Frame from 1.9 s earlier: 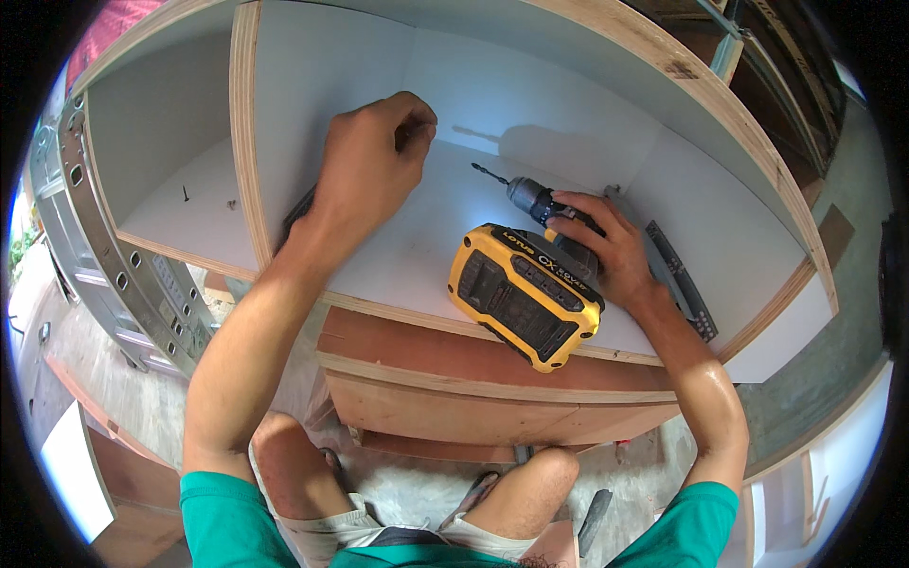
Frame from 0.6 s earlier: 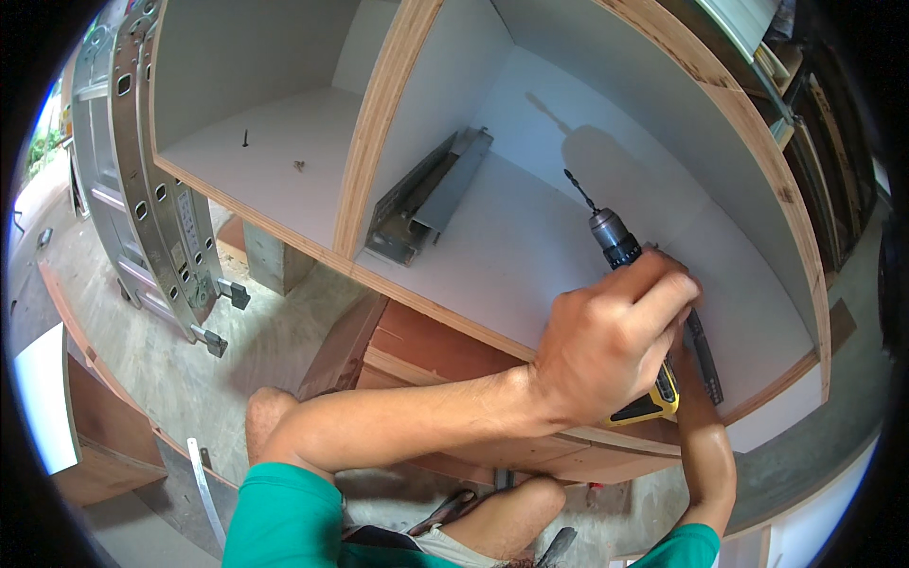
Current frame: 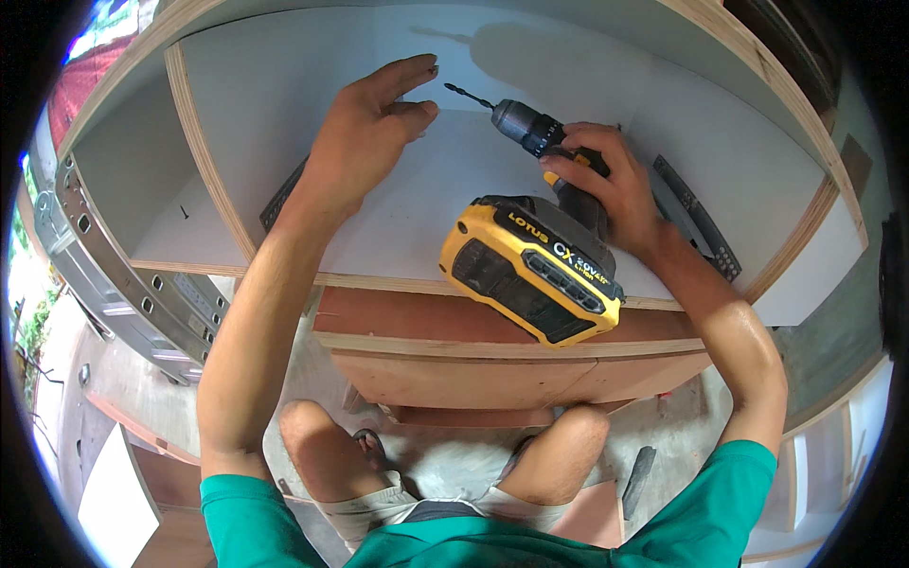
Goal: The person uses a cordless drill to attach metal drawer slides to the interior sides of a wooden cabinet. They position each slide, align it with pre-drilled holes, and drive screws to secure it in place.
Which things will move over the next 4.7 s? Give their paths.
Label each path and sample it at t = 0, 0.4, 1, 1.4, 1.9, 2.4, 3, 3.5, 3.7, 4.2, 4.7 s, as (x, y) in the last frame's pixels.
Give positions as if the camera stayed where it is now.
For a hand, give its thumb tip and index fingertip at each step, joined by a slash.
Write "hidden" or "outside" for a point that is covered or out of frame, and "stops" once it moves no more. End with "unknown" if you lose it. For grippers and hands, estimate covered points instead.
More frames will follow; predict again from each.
yellow and black cordless drill: (557, 216) (558, 232) (564, 241) (566, 242) (564, 241) (563, 240) (566, 240) stops
small metal screw: (435, 70) (411, 73) (411, 83) (404, 88) (406, 99) (397, 108) (386, 115) stops
left hand: (437, 108)/(431, 61) (426, 123)/(406, 67) (431, 136)/(406, 76) (428, 139)/(398, 85) (432, 150)/(403, 99) (427, 152)/(395, 107) (422, 150)/(377, 121) stops
right hand: (569, 194)/(546, 168) (559, 195)/(538, 182) (557, 199)/(537, 189) (558, 200)/(537, 189) (566, 190)/(557, 176) (572, 181)/(575, 172) (563, 192)/(546, 171) (558, 207)/(532, 195) (558, 207)/(534, 197) (559, 206)/(534, 189) (561, 203)/(537, 180)

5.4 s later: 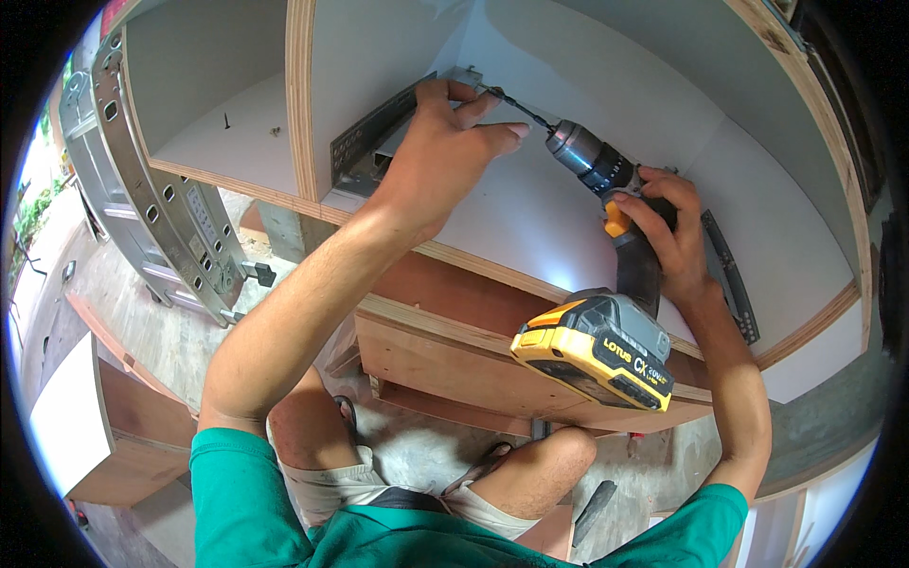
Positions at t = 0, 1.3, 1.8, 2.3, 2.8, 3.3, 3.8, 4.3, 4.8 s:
yellow and black cordless drill: (622, 268) (621, 272) (624, 269) (584, 210) (558, 195) (535, 188) (535, 195) stops
small metal screw: (483, 87) (488, 87) (495, 84) (463, 70) (453, 87) (453, 84) (459, 84) stops
left hand: (514, 134)/(474, 91) (518, 132)/(476, 91) (461, 192)/(433, 133) (345, 176)/(299, 127) (320, 191)/(292, 172) (275, 201)/(251, 166) (266, 212)/(236, 172) (261, 217)/(233, 177) (263, 218)/(227, 183)
right hand: (616, 229)/(613, 199) (621, 232)/(604, 207) (616, 231)/(609, 206) (571, 179)/(560, 150) (553, 177)/(541, 145) (542, 169)/(529, 135) stops

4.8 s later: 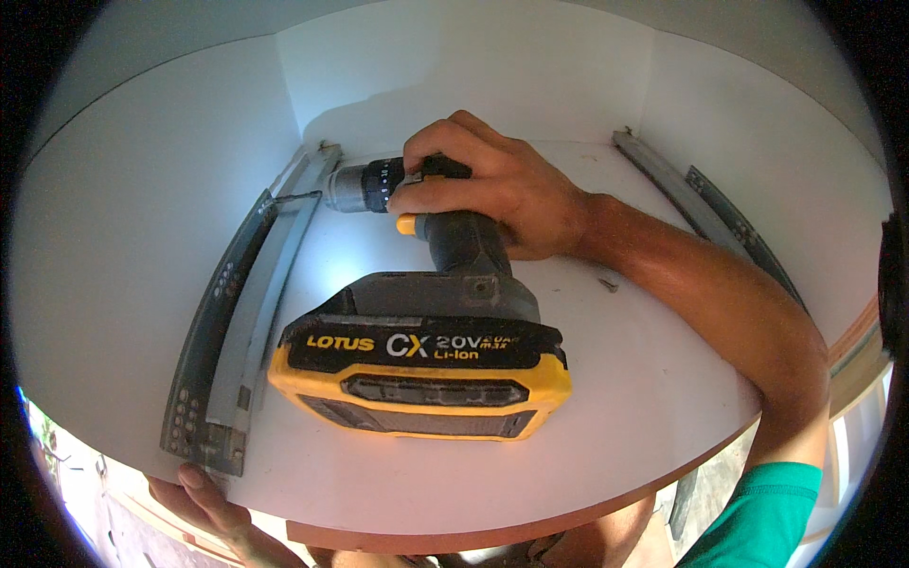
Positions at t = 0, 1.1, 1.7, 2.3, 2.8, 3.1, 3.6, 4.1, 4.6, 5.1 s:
yellow and black cordless drill: (436, 291) (445, 287) (436, 282) (474, 260) (491, 237) (500, 225) (517, 212) (517, 220) (515, 222) (486, 220)
small metal screw: (271, 199) (267, 201) (264, 202) (248, 212) (241, 222) (245, 220) (254, 217) (251, 219) (246, 217) (234, 213)
left hand: (180, 463)/(146, 421) (182, 467)/(142, 428) (184, 454)/(144, 411) (200, 452)/(138, 407) (221, 443)/(148, 408) (228, 438)/(160, 407) (232, 444)/(165, 410) (233, 440)/(162, 408) (229, 439)/(157, 406) (203, 436)/(132, 392)
right hand: (444, 238)/(396, 212) (450, 240)/(397, 214) (448, 242)/(389, 213) (447, 215)/(398, 210) (478, 202)/(415, 203) (479, 198)/(422, 202) (481, 196)/(438, 192) (483, 199)/(443, 194) (477, 204)/(433, 200) (466, 206)/(419, 197)

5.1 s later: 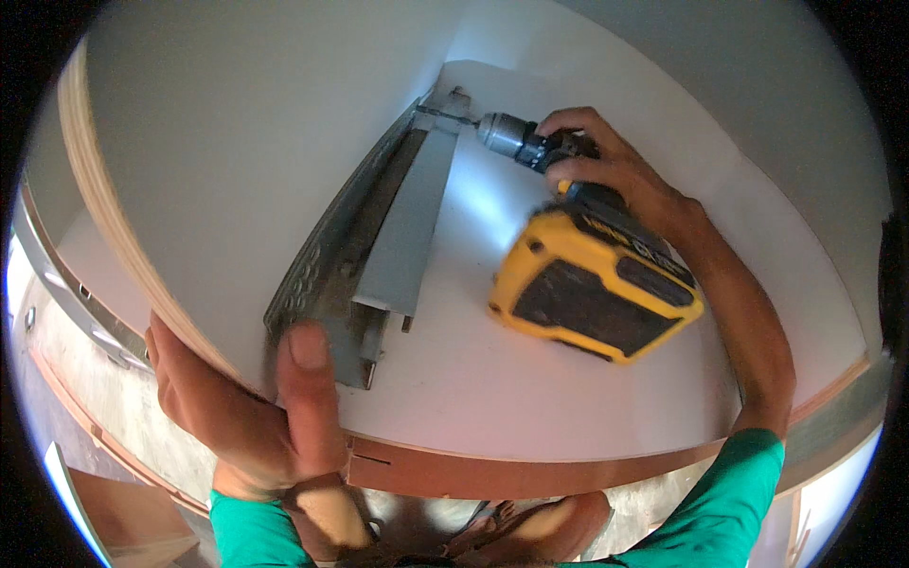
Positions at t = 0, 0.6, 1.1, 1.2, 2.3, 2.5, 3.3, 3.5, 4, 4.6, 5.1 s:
yellow and black cordless drill: (585, 231) (585, 241) (590, 249) (589, 249) (584, 231) (571, 214) outside outside (598, 546) (587, 549) (581, 553)
small metal screw: hidden hidden hidden hidden hidden hidden (655, 270) (655, 270) (635, 239) (615, 209) (647, 235)
left hand: (294, 328)/(181, 236) (287, 341)/(201, 258) (255, 346)/(160, 243) (255, 347)/(160, 245) (279, 315)/(183, 246) (294, 294)/(235, 257) (510, 342)/(495, 268) (624, 259)/(613, 218) (611, 234)/(615, 217) (610, 228)/(611, 219) (634, 256)/(641, 250)
right hand: (568, 212)/(548, 188) (563, 210)/(539, 189) (560, 215)/(542, 188) (561, 215)/(542, 189) (566, 205)/(549, 186) (565, 201)/(544, 164) (652, 520)/(654, 548) (619, 522)/(623, 549) (596, 491)/(617, 519) (582, 505)/(594, 521) (573, 512)/(586, 525)

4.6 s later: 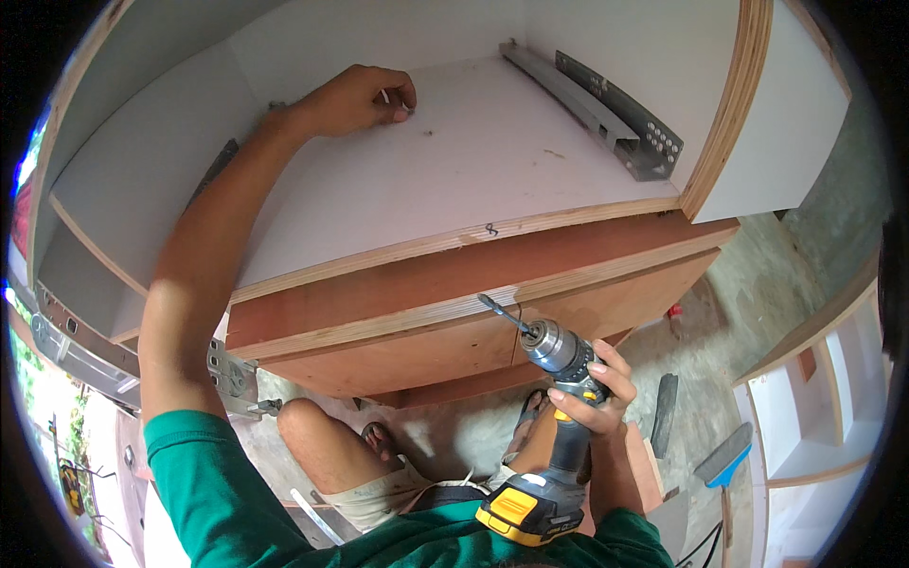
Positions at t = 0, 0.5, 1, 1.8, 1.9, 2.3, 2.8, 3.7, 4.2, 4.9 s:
yellow and black cordless drill: (562, 437) (555, 443) (517, 438) (566, 441) (570, 435) (578, 429) (570, 433) (549, 452) (532, 437) (500, 423)
small metal screw: (428, 132) (428, 132) hidden hidden hidden hidden hidden (157, 375) (186, 368) (124, 316)
small metal screw: (385, 97) (394, 96) hidden hidden hidden (137, 267) stops
left hand: (401, 110)/(403, 103) (414, 118)/(421, 108) (349, 82)/(353, 69) (64, 301)/(59, 277) (89, 298)/(86, 276) (150, 229)/(148, 218) (169, 251)/(164, 245) (183, 351)/(209, 319) (216, 334)/(234, 303) (178, 284)/(211, 259)
right hand: (548, 384)/(547, 399) (539, 394)/(535, 406) (509, 395)/(515, 397) (557, 389)/(553, 411) (561, 383)/(559, 404) (567, 379)/(560, 399) (561, 387)/(554, 408) (523, 368)/(495, 421) (516, 356)/(479, 407) (475, 331)/(437, 367)

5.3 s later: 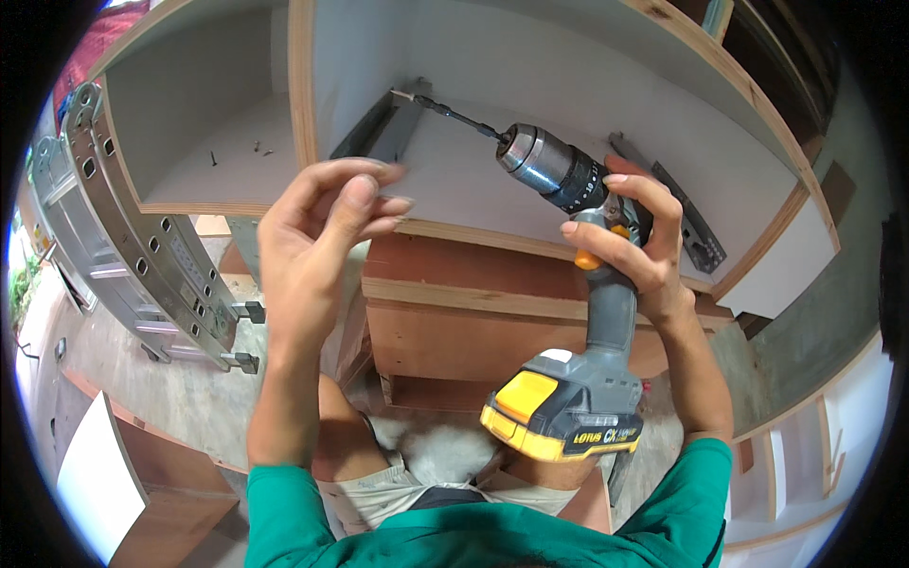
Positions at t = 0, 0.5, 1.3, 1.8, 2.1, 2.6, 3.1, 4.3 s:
yellow and black cordless drill: (594, 305) (565, 208) (538, 212) (523, 204) (528, 204) (517, 192) (526, 189) (514, 193)
left hand: (357, 177)/(374, 166) (336, 183)/(299, 142) (332, 170)/(307, 174) (324, 165)/(290, 154) (406, 126)/(395, 87) (378, 91)/(382, 80) (400, 95)/(392, 86) (385, 91)/(380, 89)
right hand: (569, 242)/(562, 232) (544, 172)/(525, 156) (521, 178)/(502, 156) (509, 171)/(496, 147) (517, 169)/(504, 145) (515, 160)/(503, 144) stops

